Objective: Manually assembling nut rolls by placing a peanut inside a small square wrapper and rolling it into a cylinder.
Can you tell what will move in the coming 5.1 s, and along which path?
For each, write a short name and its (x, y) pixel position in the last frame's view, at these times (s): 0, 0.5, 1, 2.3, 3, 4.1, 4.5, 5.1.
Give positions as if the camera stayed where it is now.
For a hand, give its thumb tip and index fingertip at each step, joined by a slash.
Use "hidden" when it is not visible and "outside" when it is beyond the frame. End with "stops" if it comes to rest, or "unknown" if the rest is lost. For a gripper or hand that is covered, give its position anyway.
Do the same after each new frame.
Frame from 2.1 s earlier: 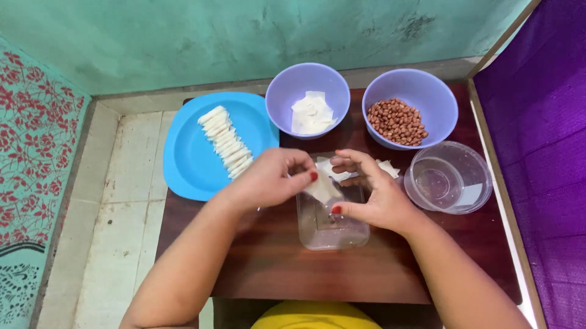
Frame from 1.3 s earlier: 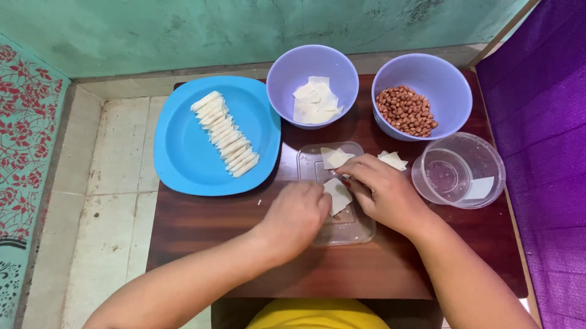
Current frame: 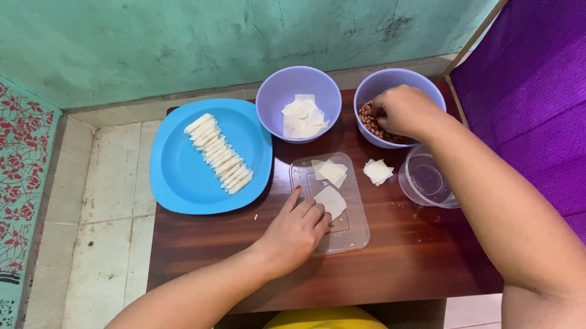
left hand: (325, 230)/(327, 213) (326, 231)/(327, 215) (331, 225)/(331, 210) (330, 222)/(327, 214) (331, 213)/(329, 209) stops
right hand: (387, 121)/(378, 115) (382, 122)/(374, 116) (373, 155)/(370, 154) (344, 219)/(343, 217) (343, 221)/(349, 221) (346, 217)/(343, 217) (343, 219)/(347, 216) (342, 213)/(342, 213)

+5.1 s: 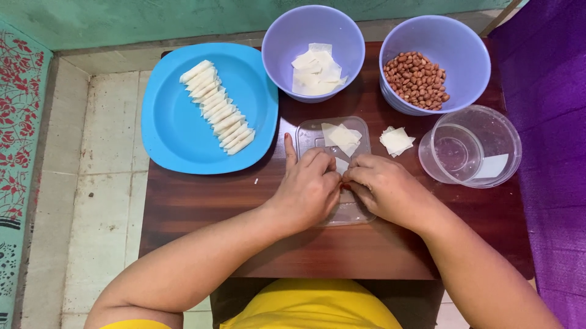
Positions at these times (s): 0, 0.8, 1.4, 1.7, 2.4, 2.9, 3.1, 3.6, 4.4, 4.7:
left hand: (337, 183)/(335, 180) (338, 180)/(335, 178) (338, 175)/(333, 175) (337, 174)/(335, 173) (334, 168)/(331, 170) (334, 171)/(332, 172) (334, 172)/(332, 173) (331, 165)/(330, 168) (323, 182)/(329, 173) (320, 183)/(330, 172)
right hand: (351, 183)/(351, 183) (356, 178)/(353, 180) (351, 185)/(357, 181) (350, 179)/(353, 180) (351, 179)/(353, 174) (346, 180)/(352, 177) (346, 180)/(353, 181) (346, 178)/(347, 172) (478, 138)/(470, 145) (473, 128)/(467, 142)

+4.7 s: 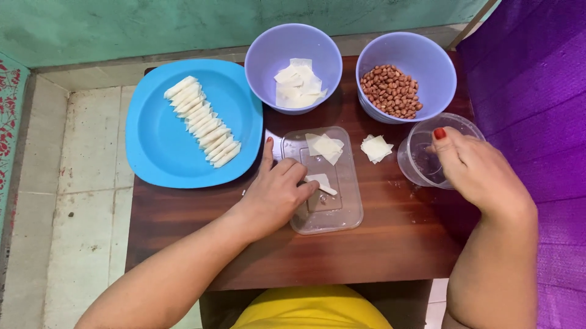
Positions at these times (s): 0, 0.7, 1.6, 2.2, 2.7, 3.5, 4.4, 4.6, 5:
small square white wrapper: (322, 185) (318, 185) (319, 186) (316, 188) (321, 187) (323, 184) (322, 181) (326, 180) (329, 174)
left hand: (303, 192)/(312, 182) (301, 195)/(312, 188) (303, 195)/(311, 188) (306, 192)/(311, 188) (313, 184)/(310, 184) (314, 180)/(310, 183) (315, 177)/(312, 178) (317, 178)/(313, 177) (324, 182)/(317, 181)
right hand: (441, 134)/(438, 148) (365, 184)/(325, 163) (357, 182)/(327, 154) (355, 185)/(318, 165) (334, 191)/(321, 160) (333, 181)/(318, 154) (332, 182)/(317, 152) (339, 171)/(323, 152) (356, 161)/(345, 136)

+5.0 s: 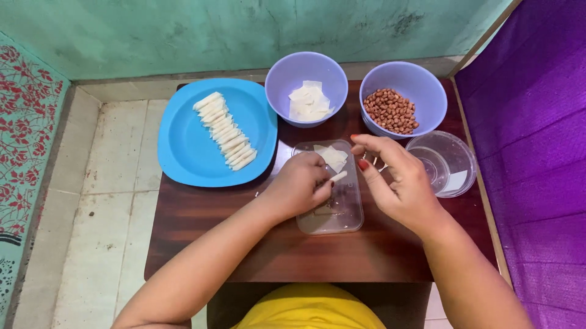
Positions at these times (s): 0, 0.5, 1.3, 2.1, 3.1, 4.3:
small square white wrapper: (337, 177) (326, 178) (330, 185) (329, 187) (332, 172) hidden
left hand: (332, 184)/(326, 184) (328, 179)/(332, 182) (330, 194)/(328, 196) (327, 189)/(329, 193) (327, 182)/(332, 169) (218, 124)/(219, 119)
right hand: (361, 160)/(353, 139) (344, 173)/(330, 149) (330, 185)/(326, 176) (341, 185)/(326, 174) (335, 172)/(332, 168) (350, 167)/(343, 160)

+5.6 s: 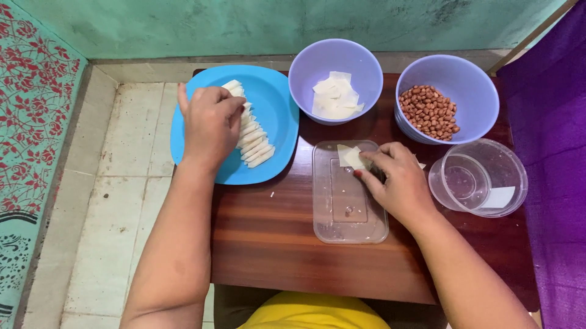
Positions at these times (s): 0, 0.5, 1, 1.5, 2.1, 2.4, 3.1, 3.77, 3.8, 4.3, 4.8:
bunch of white wrappers: (335, 95) (335, 95) (346, 108) (336, 75) (363, 161) (355, 168) (346, 164) stops
small square white wrapper: hidden hidden hidden hidden hidden hidden hidden (348, 181) (349, 179) (350, 190) (338, 206)
left hand: (238, 105)/(243, 103) (326, 113)/(332, 94) (334, 104)/(336, 98) (328, 82)/(335, 73) (349, 153)/(361, 151) (337, 156)/(354, 148) (330, 175)/(340, 165) (347, 198)/(350, 165) (346, 195)/(351, 169) (328, 193)/(340, 190) (323, 201)/(325, 199)
right hand: (360, 172)/(364, 157) (361, 169)/(366, 155) (363, 169)/(368, 158) (363, 171)/(366, 161) (384, 164)/(376, 152) (381, 168)/(371, 153) (367, 172)/(363, 172) (361, 174)/(362, 180) (361, 175)/(362, 181) (356, 201)/(353, 185) (350, 216)/(350, 198)

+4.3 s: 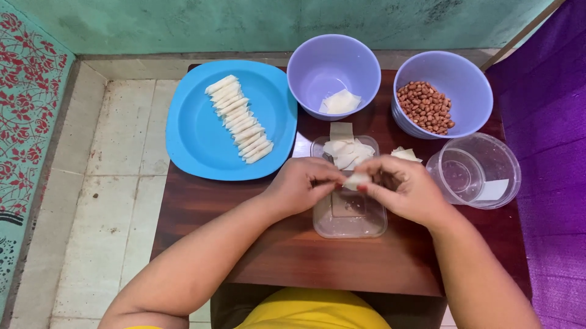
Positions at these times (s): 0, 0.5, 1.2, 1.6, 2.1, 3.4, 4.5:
small square white wrapper: (355, 181) (343, 197) (349, 193) (352, 186) (351, 187) (356, 196) (356, 196)
left hand: (334, 184)/(346, 182) (328, 193)/(330, 191) (336, 197)/(334, 192) (339, 197)/(335, 197) (337, 195)/(333, 195) (345, 195)/(343, 193) (343, 197)/(340, 193)
right hand: (361, 192)/(359, 176) (355, 207)/(354, 190) (358, 204)/(356, 186) (380, 215)/(369, 213) (388, 209)/(369, 213) (477, 110)/(466, 95) (466, 108)/(455, 97)

